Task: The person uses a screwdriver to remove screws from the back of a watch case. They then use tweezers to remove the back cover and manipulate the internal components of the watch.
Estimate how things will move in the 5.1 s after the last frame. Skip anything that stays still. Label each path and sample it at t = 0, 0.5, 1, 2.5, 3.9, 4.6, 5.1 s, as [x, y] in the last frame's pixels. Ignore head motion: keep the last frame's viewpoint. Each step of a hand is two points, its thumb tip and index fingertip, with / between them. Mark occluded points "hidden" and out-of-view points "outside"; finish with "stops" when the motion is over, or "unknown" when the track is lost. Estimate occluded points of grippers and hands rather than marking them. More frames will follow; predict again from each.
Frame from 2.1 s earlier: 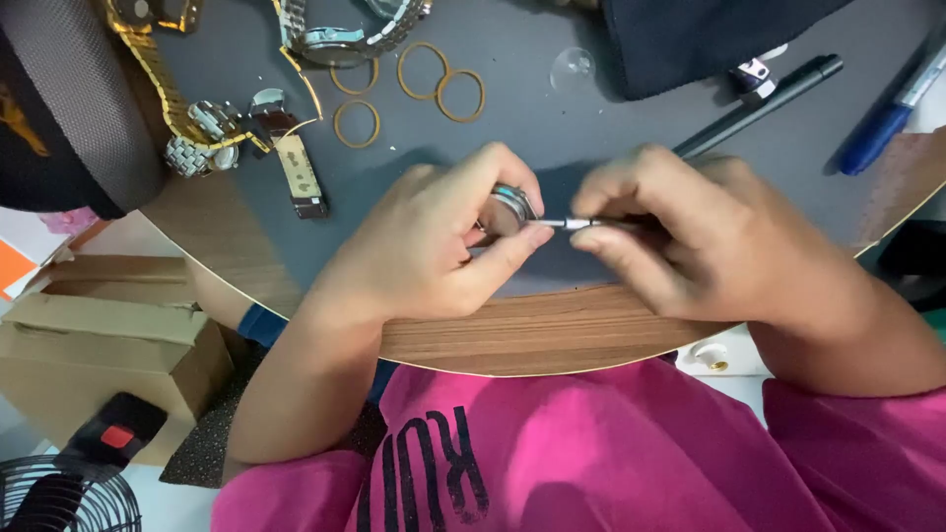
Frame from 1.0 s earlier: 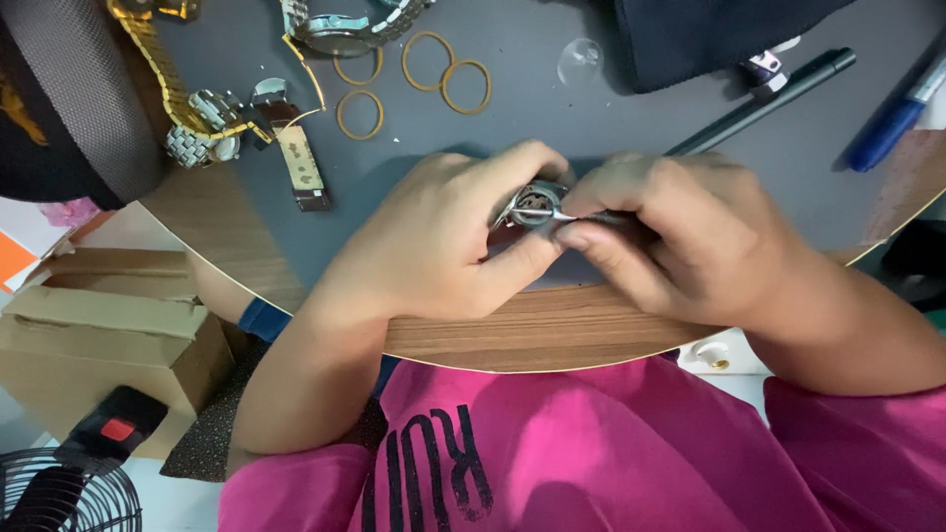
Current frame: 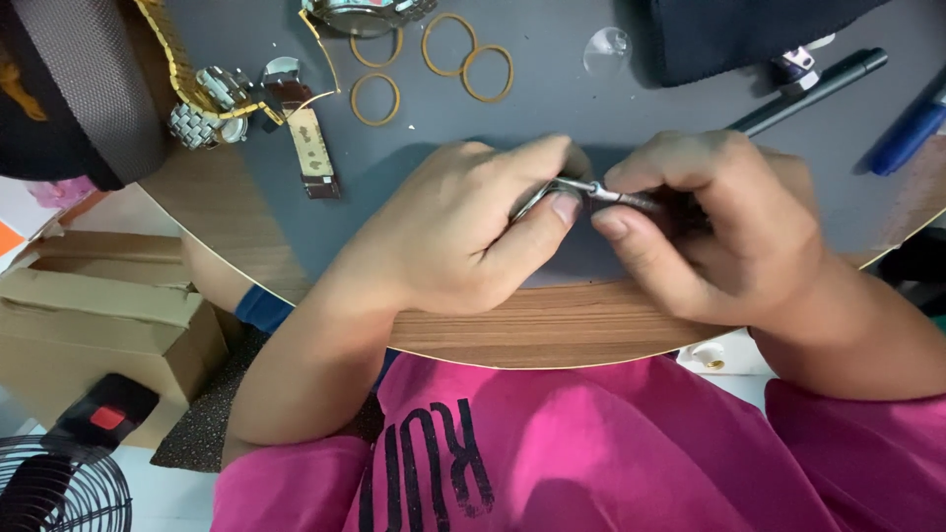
round metal watch case: [538, 198] [557, 232] [560, 206] [519, 183] [580, 98] [587, 83] [602, 110]
silver and blue precision screwdriver: [643, 202] [633, 243] [705, 116] [611, 253] [923, 244] [910, 152] [868, 42]
white plastic spacer ring: hidden hidden [560, 217] hidden [587, 100] [595, 89] [611, 120]
left hand: [571, 201]/[558, 205] [568, 232]/[563, 209] [543, 237]/[592, 211] [532, 189]/[575, 160] [539, 118]/[591, 47] [551, 112]/[591, 54] [557, 137]/[608, 43]
right hand: [607, 210]/[628, 179] [591, 232]/[563, 197] [679, 109]/[671, 97] [625, 254]/[616, 252] [803, 239]/[765, 136] [815, 153]/[763, 69] [846, 42]/[738, 34]

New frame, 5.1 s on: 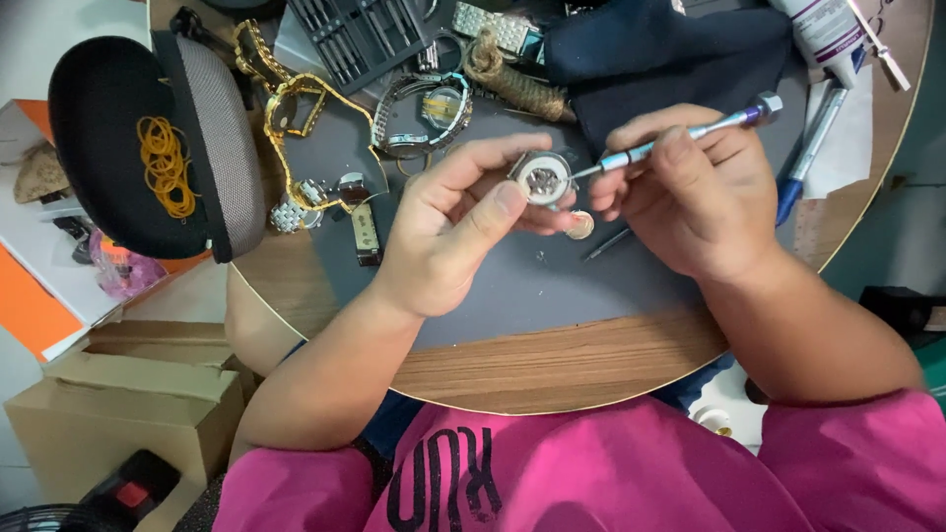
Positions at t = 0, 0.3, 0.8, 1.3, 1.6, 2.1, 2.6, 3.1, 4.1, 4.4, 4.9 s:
round metal watch case: [542, 179] [554, 203] [555, 198] [517, 175] [512, 170] [522, 171] [528, 175] [522, 183] [521, 185] [522, 186] [518, 198]
silver and blue precision screwdriver: [680, 140] [683, 148] [690, 150] [633, 182] [655, 183] [689, 188] [640, 226] [621, 238] [669, 169] [668, 168] [659, 173]
white plastic spacer ring: [542, 180] [556, 202] [562, 210] [555, 260] [572, 223] [568, 213] stops
left hand: [518, 193]/[542, 146] [524, 223]/[562, 160] [531, 218]/[566, 160] [510, 162]/[536, 120] [498, 154]/[527, 109] [501, 214]/[533, 108] [541, 212]/[542, 121] [522, 204]/[547, 143] [533, 215]/[546, 147] [533, 212]/[546, 144] [535, 218]/[562, 162]
right hand: [665, 141]/[618, 140] [671, 154]/[620, 160] [682, 153]/[629, 159] [582, 201]/[574, 227] [596, 188]/[597, 202] [636, 173]/[616, 163] [586, 211]/[577, 187] [566, 231]/[565, 198] [630, 164]/[605, 159] [632, 162]/[603, 156] [623, 172]/[592, 165]

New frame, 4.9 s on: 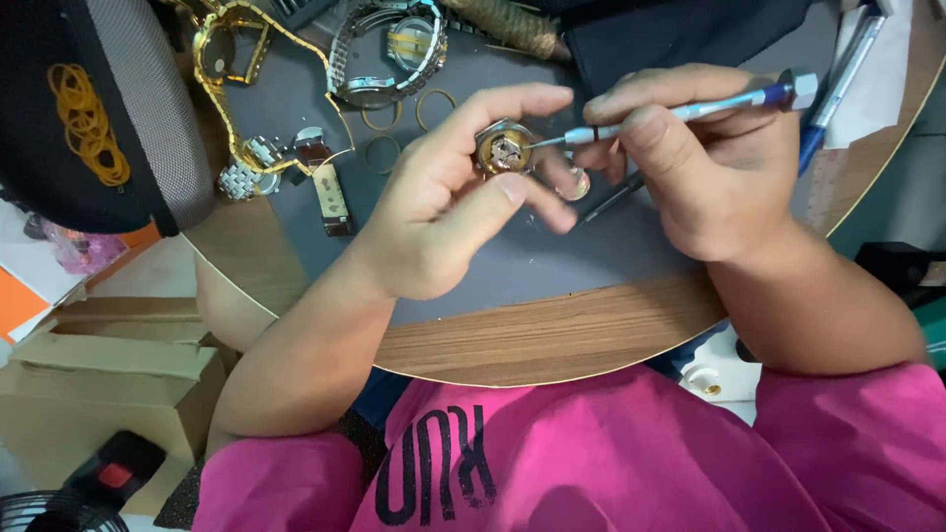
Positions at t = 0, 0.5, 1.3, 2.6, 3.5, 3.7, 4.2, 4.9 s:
round metal watch case: [506, 151] [498, 159] [517, 173] [511, 139] [513, 138] [514, 138] [512, 141] [504, 143]
silver and blue precision screwdriver: [677, 115] [662, 112] [668, 113] [597, 162] [591, 165] [590, 165] [590, 169] [568, 157]
left hand: [526, 175]/[559, 104] [523, 203]/[537, 148] [491, 203]/[531, 144] [517, 176]/[482, 131] [518, 176]/[487, 131] [520, 176]/[485, 135] [520, 175]/[495, 129] [514, 173]/[482, 126]
right hand: [633, 115]/[595, 108] [632, 112]/[593, 110] [637, 115]/[638, 98] [571, 148]/[579, 153] [559, 155]/[568, 159] [559, 156]/[568, 158] [549, 157]/[547, 159] [551, 162]/[560, 148]

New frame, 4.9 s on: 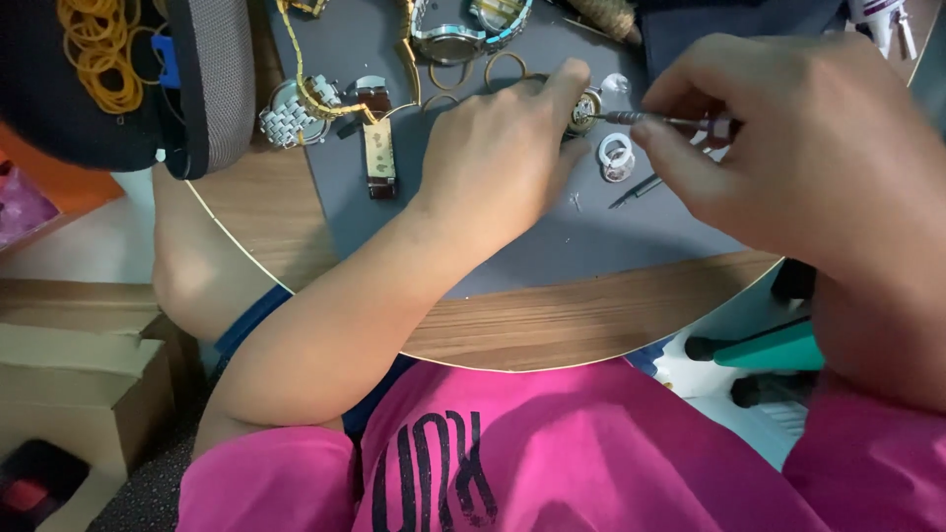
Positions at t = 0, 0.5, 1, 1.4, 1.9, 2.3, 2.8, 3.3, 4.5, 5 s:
silver and blue precision screwdriver: [668, 123] [646, 119] [665, 116] [655, 118] [657, 118] [658, 116] [688, 109] [679, 126] [663, 122] [664, 118]
left hand: [585, 144]/[565, 92] [579, 144]/[557, 101] [574, 139]/[553, 111] [576, 148]/[551, 117] [577, 147]/[549, 114] [576, 145]/[551, 113] [579, 147]/[556, 100] stops
right hand: [651, 126]/[658, 114] [610, 126]/[696, 134] [626, 116]/[697, 137] [631, 128]/[695, 131] [633, 133]/[700, 132] [636, 131]/[701, 130] [646, 114]/[704, 124] [661, 131]/[706, 142] [646, 126]/[700, 134] [626, 106]/[711, 137]

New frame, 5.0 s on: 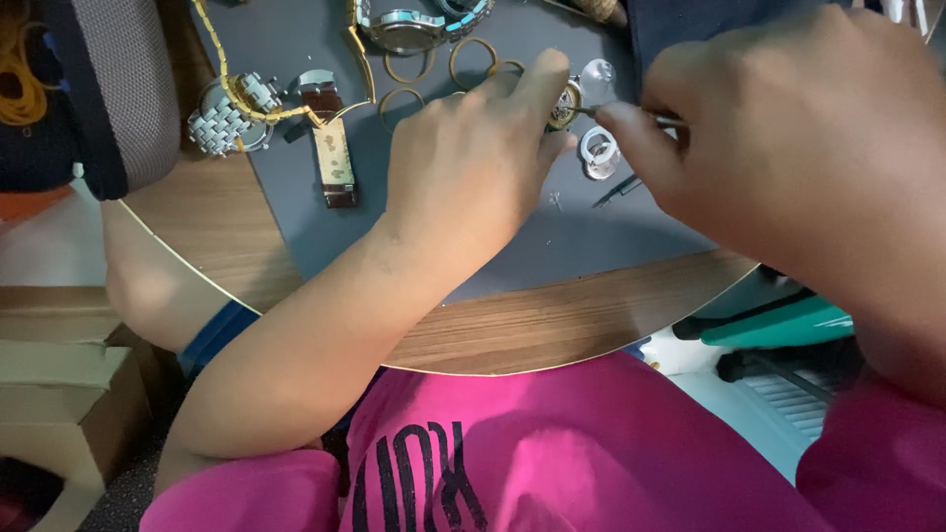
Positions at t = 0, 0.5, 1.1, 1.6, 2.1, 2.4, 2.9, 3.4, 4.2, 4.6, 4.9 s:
right hand: [614, 105]/[708, 141] [623, 118]/[701, 137] [619, 117]/[715, 145] [620, 126]/[698, 141] [619, 122]/[699, 141] [618, 119]/[699, 143] [614, 120]/[730, 163] [618, 119]/[743, 169] [626, 114]/[744, 168] [619, 117]/[731, 174] [609, 108]/[738, 168]

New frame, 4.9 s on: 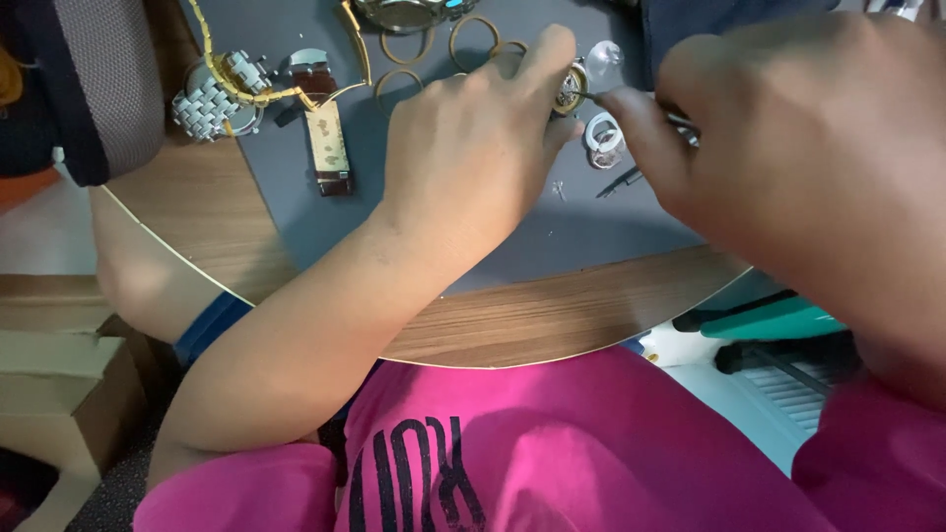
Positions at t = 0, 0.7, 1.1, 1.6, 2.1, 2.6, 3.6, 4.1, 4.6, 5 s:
round metal watch case: [569, 89] [568, 90] [569, 89] [569, 89] [570, 88] [580, 94] [594, 79] stops
silver and blue precision screwdriver: [665, 115] [649, 108] [648, 104] [653, 107] [654, 106] [664, 106] stops
left hand: [574, 127]/[539, 72] [569, 128]/[538, 74] [568, 128]/[536, 73] [571, 125]/[537, 78] [574, 126]/[541, 69] [591, 104]/[572, 84] [582, 89]/[573, 103] [581, 86]/[574, 100] [593, 87]/[569, 107] [598, 85]/[562, 108]
right hand: [615, 93]/[750, 156] [619, 101]/[723, 136] [620, 106]/[722, 131] [625, 100]/[726, 129] [626, 90]/[731, 136] [621, 84]/[724, 124] [638, 62]/[743, 123] [625, 82]/[739, 124] [622, 77]/[754, 144] [623, 61]/[750, 132]

